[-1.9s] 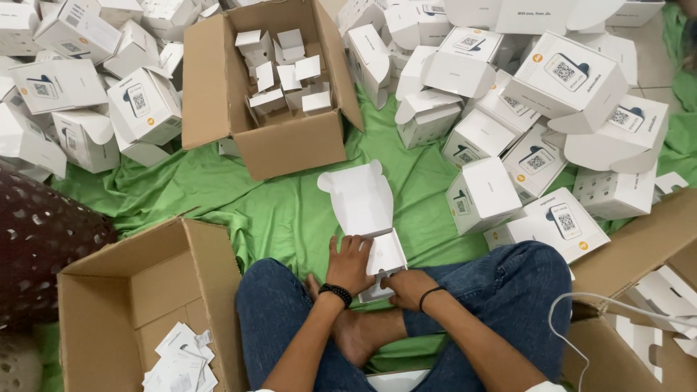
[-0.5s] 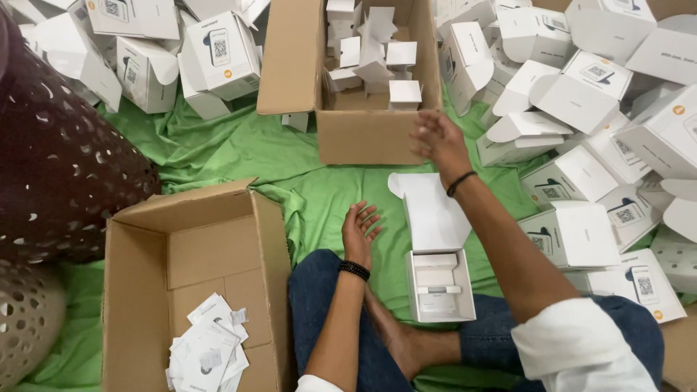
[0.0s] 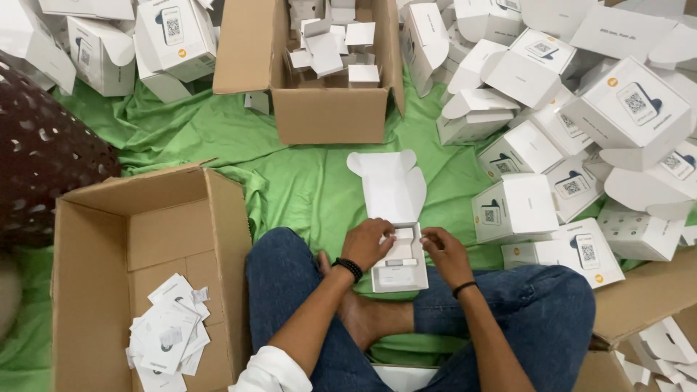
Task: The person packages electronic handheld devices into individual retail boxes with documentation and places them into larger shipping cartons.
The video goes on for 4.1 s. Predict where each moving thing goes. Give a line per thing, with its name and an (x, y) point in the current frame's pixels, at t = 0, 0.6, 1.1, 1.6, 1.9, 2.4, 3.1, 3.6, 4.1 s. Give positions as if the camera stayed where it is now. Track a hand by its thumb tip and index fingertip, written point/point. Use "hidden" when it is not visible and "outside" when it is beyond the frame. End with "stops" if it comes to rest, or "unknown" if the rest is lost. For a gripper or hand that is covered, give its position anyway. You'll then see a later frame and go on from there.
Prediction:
white cardboard insert with slot: (399, 250) (402, 237) (391, 222) outside (691, 363) hidden hidden hidden hidden
bunch of white paper leaflets: hidden (399, 262) (399, 262) (399, 262) (399, 262) (399, 262) (401, 267) (406, 251) (388, 234)
left hand: (393, 239)/(391, 235) (391, 254)/(388, 245) (374, 248)/(363, 220) (600, 336)/(617, 307) (541, 310)/(554, 283) (377, 243)/(370, 224) (387, 248)/(378, 225) (393, 258)/(391, 245) (384, 245)/(384, 232)
right hand: (429, 238)/(427, 231) (420, 230)/(421, 217) (411, 236)/(414, 223) outside (675, 350)/outside (401, 249)/(398, 239) (404, 261)/(399, 248) (416, 253)/(418, 237) (413, 235)/(409, 230)

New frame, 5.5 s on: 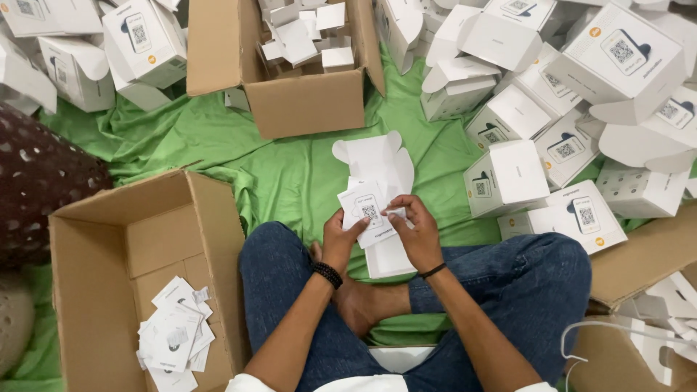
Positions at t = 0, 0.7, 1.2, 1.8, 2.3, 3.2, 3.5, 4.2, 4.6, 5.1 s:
white retail box with QR print: (388, 234) (388, 234) (392, 229) (396, 221) (394, 244) (392, 211) (394, 211) (366, 212) (238, 119) hidden
bunch of white paper leaflets: (367, 212) (169, 299) (174, 303) stops
left hand: (367, 220)/(364, 211) (170, 316)/(120, 331) (352, 204)/(346, 197) (366, 213)/(367, 196) (372, 214)/(368, 205) (351, 201)/(358, 193) (354, 202)/(358, 191) (336, 200)/(342, 198) (205, 140)/(221, 125) (223, 11)/(240, 15)
right hand: (392, 215)/(388, 207) (331, 215)/(325, 205) (423, 188)/(420, 187) (425, 207)/(419, 194) (423, 211)/(418, 210) (431, 186)/(422, 179) (434, 185)/(420, 178) (393, 226)/(389, 189) (374, 214)/(369, 197) (385, 227)/(382, 220)

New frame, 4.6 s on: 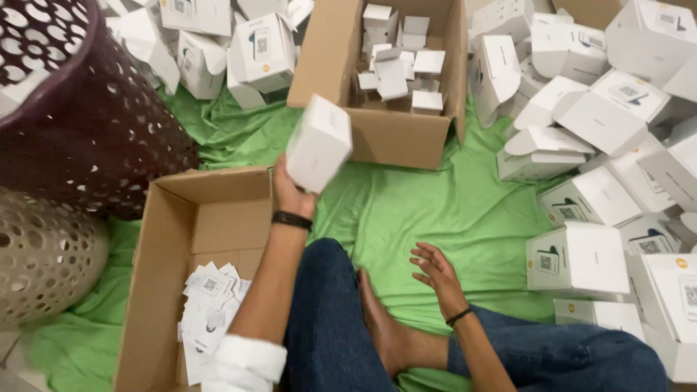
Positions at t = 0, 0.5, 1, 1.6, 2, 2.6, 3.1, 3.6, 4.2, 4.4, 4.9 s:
white retail box with QR print: (575, 259) (575, 259) (575, 259) (570, 261) (488, 259) (435, 257) (433, 261) (444, 278) (429, 263) (435, 268) (430, 271)
folded white cardboard insert with round hole: hidden hidden hidden hidden hidden hidden hidden (442, 275) (442, 275) (442, 275) (428, 278)
left hand: (282, 155)/(299, 144) (334, 51)/(344, 55) (506, 248)/(506, 237) (559, 293)/(587, 238) (478, 292)/(509, 241) (451, 298)/(461, 256) (418, 260)/(429, 249) (430, 267)/(444, 256) (407, 213)/(383, 185) (405, 249)/(393, 225) (407, 252)/(404, 249)
right hand: (422, 261)/(419, 242) (426, 275)/(422, 266) (569, 280)/(572, 268) (623, 283)/(633, 277) (504, 263)/(501, 248) (446, 285)/(452, 258) (451, 312)/(458, 298) (448, 300)/(442, 273) (437, 313)/(435, 283) (424, 327)/(427, 306) (441, 304)/(437, 267)

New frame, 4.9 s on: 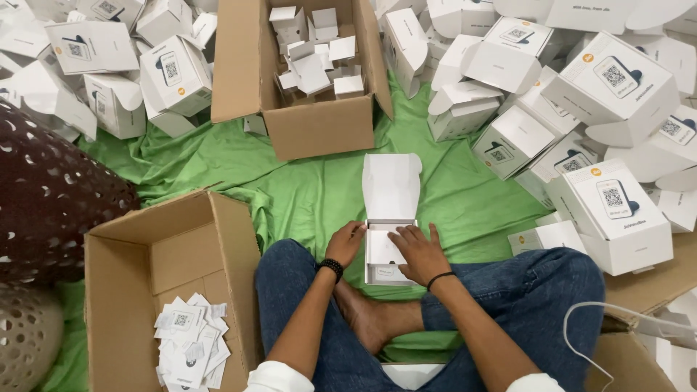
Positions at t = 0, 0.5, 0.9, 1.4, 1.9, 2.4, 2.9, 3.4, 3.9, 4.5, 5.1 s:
folded white cardboard insert with round hole: (386, 246) (452, 191) (386, 215) (334, 43) stops
white cardboard insert with slot: hidden (390, 251) (390, 251) (390, 251) (388, 249) (388, 244) outside outside hidden hidden hidden
left hand: (364, 227)/(362, 225) (363, 223)/(360, 217) (385, 224)/(386, 222) (307, 96)/(302, 94) (351, 229)/(354, 224) (354, 229)/(354, 222) (627, 277)/(628, 254) (493, 246)/(494, 233) (364, 229)/(365, 223) stops
right hand: (404, 267)/(393, 233) (457, 204)/(459, 190) (399, 229)/(410, 203) (407, 224)/(417, 202) (389, 273)/(383, 260) (393, 258)/(384, 247) (693, 313)/outside (559, 265)/(572, 247) (397, 250)/(392, 237) (396, 246)/(393, 241) (396, 257)/(390, 242)

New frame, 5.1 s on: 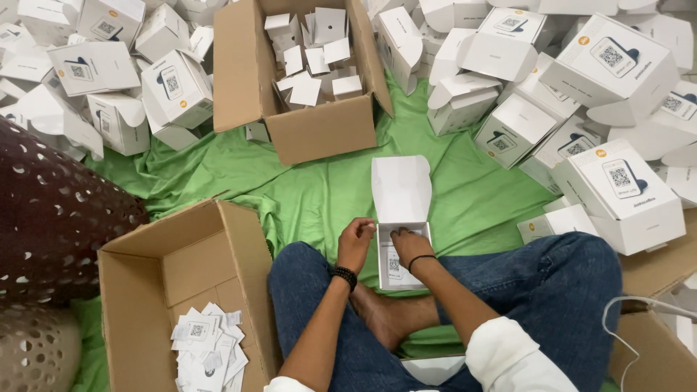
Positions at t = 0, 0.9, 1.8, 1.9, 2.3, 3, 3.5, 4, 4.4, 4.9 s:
white retail box with QR print: (404, 242) (399, 243) (399, 243) (399, 243) (399, 243) (399, 243) (404, 244) (405, 241) (398, 248) (369, 224)
bunch of white paper leaflets: (400, 266) (383, 226) (387, 233) (379, 233) (328, 229) (215, 349) stops
small white packet: hidden (419, 236) (417, 241) (423, 230) hidden hidden (233, 314) stops
left hand: (371, 226)/(372, 221) (378, 231)/(378, 226) (386, 237)/(387, 231) (379, 235)/(381, 229) (324, 239)/(329, 229) (234, 294)/(208, 283) (369, 210)/(381, 213) (375, 227)/(375, 211) (376, 218)/(371, 210) (343, 204)/(335, 198)
right hand: (404, 254)/(397, 239) (420, 222)/(419, 214) (412, 231)/(410, 227) (424, 232)/(420, 216) (333, 233)/(325, 222) (381, 197)/(379, 191) (435, 204)/(424, 207) (423, 218)/(416, 205) (427, 216)/(422, 215) (391, 217)/(391, 205)

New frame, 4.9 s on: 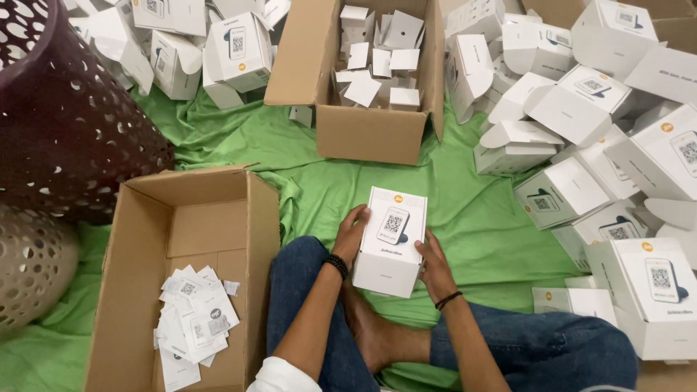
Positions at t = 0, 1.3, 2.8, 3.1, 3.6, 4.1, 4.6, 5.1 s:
white retail box with QR print: (651, 294) (651, 294) (480, 226) (440, 242) (444, 223) (444, 235) (419, 266) (412, 266)
left hand: (372, 214)/(365, 204) (354, 250)/(364, 211) (432, 281)/(426, 257) (423, 275)/(405, 260) (414, 259)/(407, 225) (410, 246)/(409, 237) (418, 237)/(413, 209) (399, 244)/(396, 232)
right hand: (417, 244)/(419, 230) (391, 199)/(392, 190) (475, 237)/(509, 213) (439, 255)/(470, 238) (424, 292)/(429, 268) (422, 286)/(434, 253) (416, 312)/(416, 313) (415, 297)/(408, 259)

